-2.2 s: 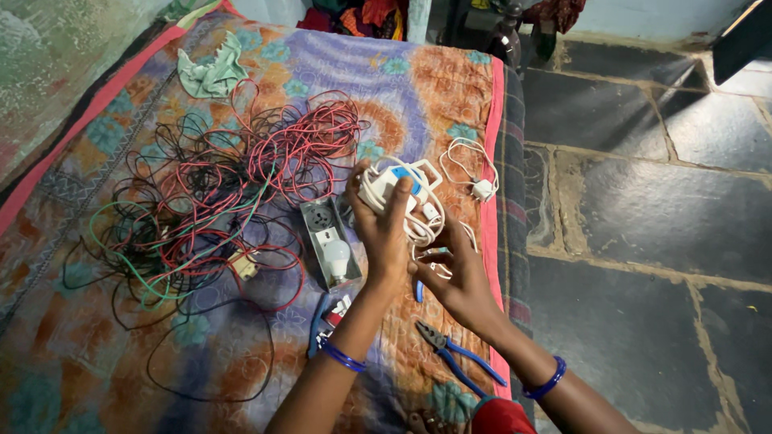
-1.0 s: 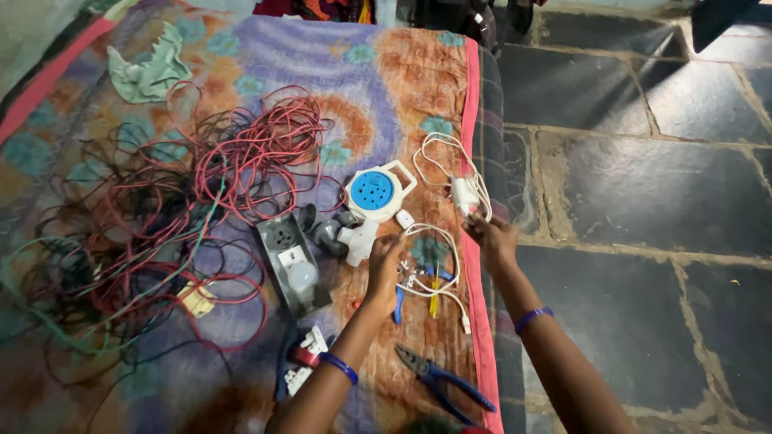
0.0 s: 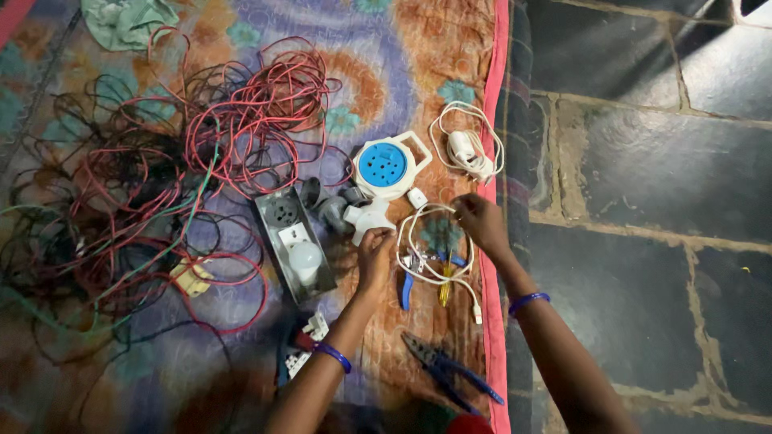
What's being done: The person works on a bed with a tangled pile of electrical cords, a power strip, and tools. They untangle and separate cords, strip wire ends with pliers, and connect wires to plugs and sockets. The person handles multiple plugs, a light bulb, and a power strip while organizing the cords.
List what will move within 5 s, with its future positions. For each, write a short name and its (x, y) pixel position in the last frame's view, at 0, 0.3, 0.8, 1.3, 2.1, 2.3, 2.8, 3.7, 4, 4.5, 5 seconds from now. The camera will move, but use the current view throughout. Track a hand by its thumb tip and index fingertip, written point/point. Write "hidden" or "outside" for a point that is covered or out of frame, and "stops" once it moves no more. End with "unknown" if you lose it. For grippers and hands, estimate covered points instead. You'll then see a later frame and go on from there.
white USB cable: (434, 247) (432, 229) (444, 217) (515, 194) (449, 220) (502, 216) (476, 273) (419, 414) (383, 371) (392, 323) (373, 340)
yellow tester screwdriver: (445, 285) (445, 285) (445, 285) (445, 285) (445, 285) (445, 285) (445, 285) (445, 285) (445, 285) (445, 285) (450, 265)
left hand: (394, 234)/(392, 234) (397, 241)/(394, 238) (448, 260)/(433, 221) (432, 246)/(451, 248) (211, 166)/(218, 174) (183, 164)/(186, 169) (149, 169)/(180, 171) (432, 274)/(431, 263) (383, 257)/(380, 251) (349, 275)/(348, 264) (325, 283)/(333, 269)
right hand: (460, 205)/(458, 205) (425, 271)/(432, 263) (445, 246)/(441, 242) (560, 270)/(540, 258) (673, 248)/(659, 234) outside (738, 230)/(739, 221) (491, 231)/(468, 229) (672, 187)/(646, 189) (511, 244)/(513, 248) (442, 283)/(451, 272)

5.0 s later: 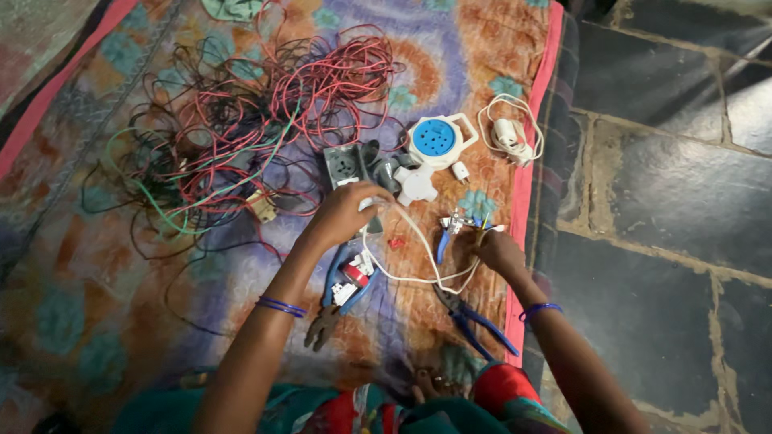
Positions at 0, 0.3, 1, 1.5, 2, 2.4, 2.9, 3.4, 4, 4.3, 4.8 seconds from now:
white USB cable: (416, 259) (426, 267) (420, 257) (425, 258) (416, 265) (416, 266) (398, 266) stops
cream USB charger adapter: (262, 206) (262, 206) (262, 192) (306, 221) (327, 202) hidden hidden hidden hidden hidden (218, 212)
red USB cable: (362, 245) (362, 245) (362, 245) (362, 245) (362, 245) (362, 245) (362, 245) (362, 245) (362, 245) (214, 187) (216, 199)
yellow tester screwdriver: (480, 235) (457, 244) (401, 267) stops
tangle of red, black and green wires: (247, 135) (247, 135) (247, 135) (247, 135) (247, 135) (231, 121) (228, 112) (192, 111) (193, 103) (198, 92) (182, 97)
left hand: (381, 209)/(389, 198) (285, 142)/(283, 137) (286, 218)/(266, 188) (314, 236)/(297, 201) (338, 186)/(332, 188) (233, 191)/(228, 183) (239, 211)/(240, 204) (224, 204)/(221, 193) (220, 201)/(208, 183) (229, 196)/(218, 179) (235, 206)/(206, 179)
right hand: (470, 250)/(480, 243) (485, 229)/(492, 233) (449, 201)/(448, 199) (456, 191)/(449, 191) (424, 223)/(425, 213) (426, 233)/(419, 222) (407, 208)/(403, 202) (301, 167)/(299, 159) (264, 174)/(262, 169) (246, 177)/(256, 176) (248, 183)/(251, 171)

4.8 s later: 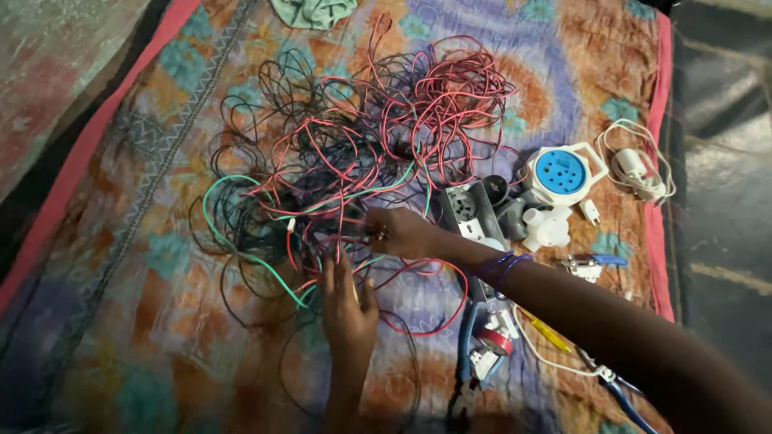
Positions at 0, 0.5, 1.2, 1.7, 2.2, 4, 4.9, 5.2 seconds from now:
cream USB charger adapter: (356, 291) (381, 294) (390, 293) (396, 292) (457, 292) hidden hidden hidden
red USB cable: (440, 319) (466, 343) (474, 336) (508, 284) (761, 369) hidden outside outside
tangle of red, black and green wires: (344, 163) (349, 171) (349, 166) (355, 176) (419, 243) (487, 332) (390, 274) (390, 274)
left hand: (369, 279)/(340, 249) (396, 283)/(377, 250) (406, 280)/(395, 250) (416, 283)/(396, 250) (486, 284)/(443, 231) (659, 213)/(715, 177) (547, 243)/(564, 233) (483, 287)/(493, 278)
right hand: (373, 246)/(372, 229) (414, 210)/(409, 190) (423, 217)/(416, 196) (493, 157)/(489, 146) (608, 298)/(594, 278) unknown

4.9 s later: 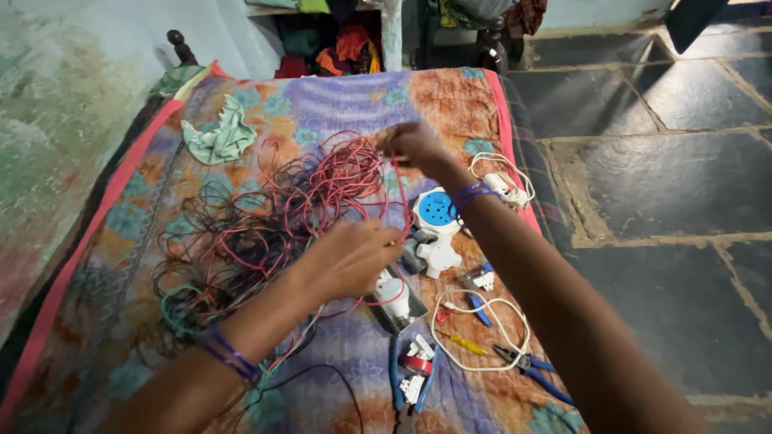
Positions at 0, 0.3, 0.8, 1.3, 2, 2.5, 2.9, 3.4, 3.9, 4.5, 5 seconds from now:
red USB cable: (402, 205) (413, 237) (332, 266) (322, 303) (320, 325) (322, 327) (321, 333) (322, 336) (320, 340) (320, 347) (319, 348)
left hand: (377, 260)/(390, 250) (374, 310)/(381, 302) (293, 211)/(303, 204) (270, 192)/(292, 201) (287, 219)/(290, 206) (290, 222)/(286, 209) (303, 226)/(298, 216) (300, 225)/(256, 201) (266, 207)/(266, 209) (288, 216)/(286, 216) (289, 210)/(287, 211)
right hand: (383, 143)/(382, 143) (384, 81)/(381, 84) (329, 148)/(331, 148) (313, 221)/(306, 219) (314, 264)/(311, 254) (320, 264)/(320, 258) (322, 270)/(325, 266) (311, 281)/(318, 266) (313, 282)/(318, 276) (308, 291)/(322, 284) (313, 289)/(323, 275)

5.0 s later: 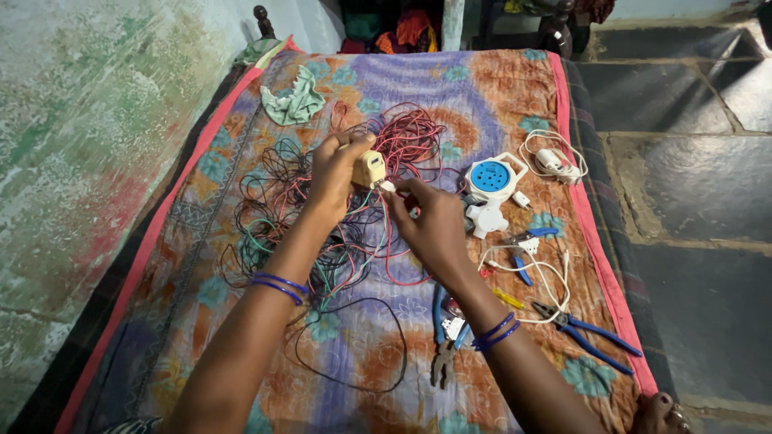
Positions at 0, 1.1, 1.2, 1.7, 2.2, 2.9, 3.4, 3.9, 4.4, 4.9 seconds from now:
cream USB charger adapter: (368, 168) (366, 166) (367, 168) (374, 166) (378, 166) (377, 170) (379, 169) (383, 169) (397, 164) (391, 173)
red USB cable: (388, 244) (387, 245) (386, 245) (387, 245) (388, 245) (386, 248) (385, 257) (386, 263) stops
left hand: (368, 138)/(364, 141) (365, 134)/(360, 142) (364, 134)/(360, 144) (376, 134)/(367, 142) (381, 138)/(371, 142) (382, 140)/(371, 148) (373, 134)/(370, 144) (377, 130)/(372, 139) (401, 130)/(387, 138) (393, 125)/(381, 121)
right hand: (388, 193)/(395, 186) (398, 191)/(406, 179) (398, 188)/(406, 174) (395, 180)/(401, 166) (400, 180)/(405, 168) (398, 195)/(401, 172) (411, 193)/(405, 209) (411, 190)/(401, 209) (416, 185)/(404, 207) (419, 194)/(399, 206)

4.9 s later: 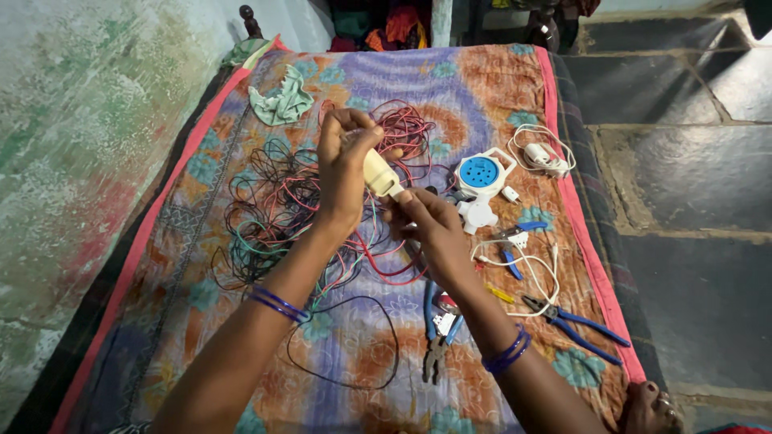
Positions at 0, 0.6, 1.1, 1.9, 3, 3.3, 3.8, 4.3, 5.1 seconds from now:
cream USB charger adapter: (379, 172) (384, 166) (307, 125) (395, 192) (403, 117) (399, 118) (526, 207) (476, 189) (485, 209)
red USB cable: (376, 265) (384, 264) (374, 196) (426, 192) (427, 169) (449, 196) (526, 184) (467, 209) (559, 300)
left hand: (379, 124)/(368, 121) (381, 116)/(365, 118) (306, 74)/(296, 85) (432, 197)/(433, 166) (391, 85)/(386, 87) (427, 106)/(412, 106) (557, 182)/(550, 156) (457, 163)/(465, 151) (509, 207)/(499, 184)
right hand: (408, 193)/(389, 206) (411, 185)/(396, 196) (385, 207)/(380, 212) (430, 156)/(423, 150) (437, 199)/(427, 169) (486, 206)/(477, 195) (546, 158)/(537, 147) (503, 207)/(492, 169) (507, 218)/(505, 204)

